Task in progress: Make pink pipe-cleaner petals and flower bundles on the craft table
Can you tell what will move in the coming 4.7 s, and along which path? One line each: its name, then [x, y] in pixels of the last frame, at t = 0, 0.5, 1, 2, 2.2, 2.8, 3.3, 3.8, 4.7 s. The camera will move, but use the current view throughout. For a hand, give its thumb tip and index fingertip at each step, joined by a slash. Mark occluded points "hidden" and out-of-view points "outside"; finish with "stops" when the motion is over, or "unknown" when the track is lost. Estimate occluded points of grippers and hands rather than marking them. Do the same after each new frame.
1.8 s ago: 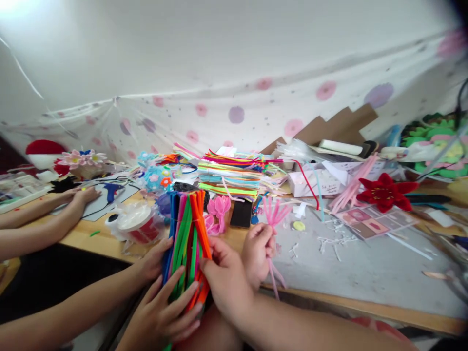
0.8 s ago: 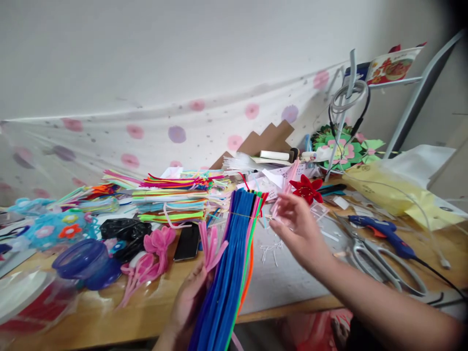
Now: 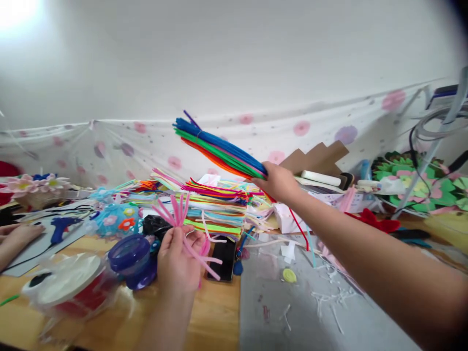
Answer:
multicolored pipe-cleaner bundle: [222, 153] [211, 188] [213, 188] [211, 191] [212, 193] [205, 190] [218, 187] stops
fanned bunch of short pink pipe cleaners: [179, 222] [220, 187] [224, 188] [218, 190] [220, 199] [208, 211] [214, 211] [258, 244] [222, 265]
long pink pipe cleaner: hidden hidden hidden [264, 147] [237, 187] [181, 222] [215, 231] [276, 247] [261, 266]
left hand: [179, 225]/[184, 229] [221, 192]/[223, 196] [223, 193]/[225, 196] [220, 196]/[222, 200] [219, 200]/[220, 200] [211, 211]/[213, 215] [216, 211]/[219, 218] [251, 262]/[258, 272] [218, 278]/[222, 290]
right hand: [254, 180]/[260, 173] [244, 198]/[241, 186] [243, 194]/[245, 195] [308, 183]/[312, 188] [264, 197]/[271, 201] [232, 190]/[232, 191] [243, 182]/[245, 183] [294, 246]/[301, 253] [257, 199]/[254, 197]

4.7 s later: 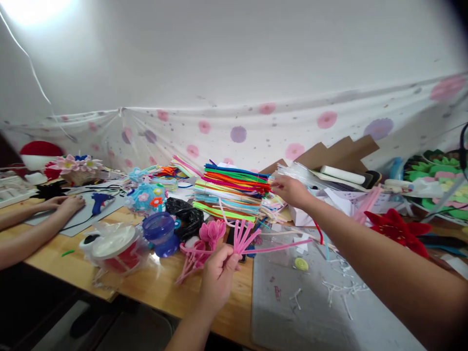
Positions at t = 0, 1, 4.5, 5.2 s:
fanned bunch of short pink pipe cleaners: [241, 244] [236, 222] [224, 192] [221, 178]
long pink pipe cleaner: [278, 249] [269, 211] [235, 176] [232, 164]
left hand: [237, 254]/[240, 265] [236, 227]/[242, 236] [226, 194]/[224, 199] [221, 181]/[222, 187]
right hand: [274, 189]/[271, 187] [253, 187]/[255, 178] [270, 177]/[268, 167] [254, 194]/[252, 179]

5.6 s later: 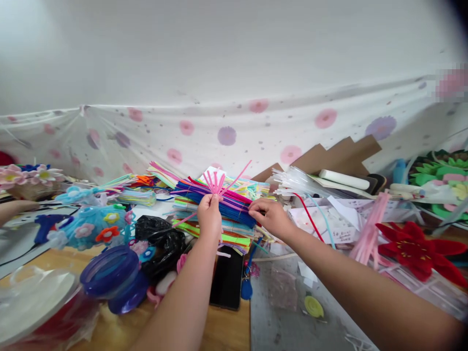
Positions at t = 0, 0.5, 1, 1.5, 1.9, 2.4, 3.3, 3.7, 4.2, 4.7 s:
multicolored pipe-cleaner bundle: [222, 202] [213, 198] [215, 202] [216, 201] [219, 202] [217, 202] [217, 203] [219, 204] [219, 190] [220, 193]
fanned bunch of short pink pipe cleaners: [215, 189] [210, 190] [212, 190] [215, 190] [211, 190] [209, 189] [215, 189] [217, 190] [213, 173] [238, 191]
long pink pipe cleaner: [235, 179] [225, 175] [229, 179] [235, 182] [230, 180] [229, 178] [233, 181] [239, 180] [228, 163] [261, 180]
bunch of long pink pipe cleaners: hidden hidden hidden [228, 202] [278, 226] [351, 147] [212, 175] [216, 172] [371, 209] outside
left hand: [216, 194]/[220, 198] [211, 194]/[214, 198] [213, 195]/[217, 199] [216, 196]/[220, 200] [213, 196]/[217, 199] [212, 195]/[215, 198] [216, 195]/[221, 199] [217, 195]/[221, 198] [217, 176]/[218, 177] unknown
right hand: [251, 211]/[249, 213] [237, 209]/[237, 210] [253, 215]/[253, 215] [250, 214]/[251, 214] [326, 241]/[322, 247] [399, 206]/[395, 215] [249, 211]/[250, 212] [250, 214]/[252, 216] [457, 263]/outside outside

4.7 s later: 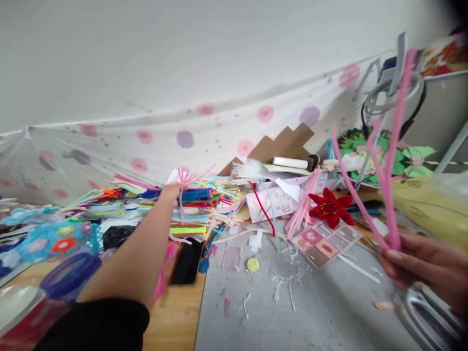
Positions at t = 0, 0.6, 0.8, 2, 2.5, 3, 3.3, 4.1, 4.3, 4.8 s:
fanned bunch of short pink pipe cleaners: [188, 190] [217, 215] [243, 229] [220, 253] [222, 249] stops
long pink pipe cleaner: [204, 178] [253, 204] [264, 206] [244, 235] [242, 237] hidden hidden hidden hidden hidden
bunch of long pink pipe cleaners: [388, 175] [335, 185] [312, 192] [317, 229] [296, 233] [275, 255] [268, 251] [270, 215] [280, 217] [272, 221]
right hand: [378, 250]/[386, 272] [338, 234]/[343, 244] [296, 240]/[296, 247] [303, 267]/[305, 273] [289, 272]/[286, 276] [275, 287]/[272, 289] [270, 294]/[270, 299] [267, 298]/[277, 303] [268, 300]/[274, 306] [272, 302]/[280, 306]

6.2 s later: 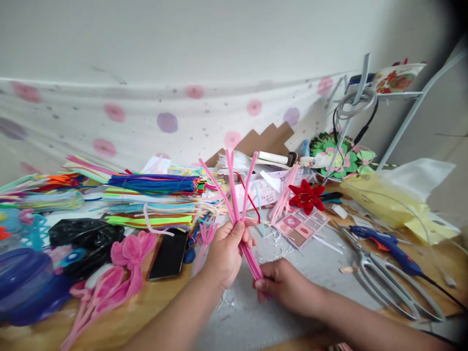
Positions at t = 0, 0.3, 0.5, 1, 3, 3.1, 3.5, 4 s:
bunch of long pink pipe cleaners: [238, 219] [237, 240] [248, 250] [275, 256] [234, 276] [237, 272] [256, 262] [258, 248]
left hand: [246, 221]/[254, 225] [243, 219]/[249, 226] [245, 219]/[248, 230] [261, 233]/[264, 240] [269, 249]/[268, 261] [269, 246]/[267, 261] [267, 242]/[275, 249] [254, 228]/[258, 236]
right hand: [253, 284]/[260, 303] [264, 304]/[280, 322] [275, 308]/[295, 328] [284, 260]/[265, 253] [272, 275]/[263, 275] [268, 276]/[263, 276] [264, 267]/[265, 276] [261, 259]/[266, 274]

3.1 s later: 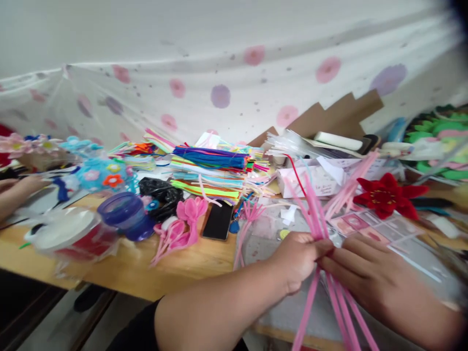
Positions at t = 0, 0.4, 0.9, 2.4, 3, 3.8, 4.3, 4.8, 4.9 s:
long pink pipe cleaner: hidden hidden hidden [279, 202] [304, 206] [323, 232] [314, 229] [309, 228] [309, 228]
bunch of long pink pipe cleaners: [328, 263] [360, 261] [367, 245] [342, 239] [325, 268] stops
left hand: [343, 242]/[331, 256] [337, 236]/[345, 247] [320, 216]/[323, 227] [287, 213]/[284, 219] [312, 222]/[313, 228] [315, 217]/[319, 218] [315, 217]/[317, 220] [304, 209]/[304, 207] [305, 211]/[304, 209]
right hand: [335, 272]/[322, 269] [330, 261]/[326, 270] [325, 252]/[325, 269] [320, 235]/[303, 227] [333, 223]/[315, 213] [333, 224]/[325, 238] [316, 246]/[326, 263] [320, 245]/[327, 265] [322, 240]/[323, 260]

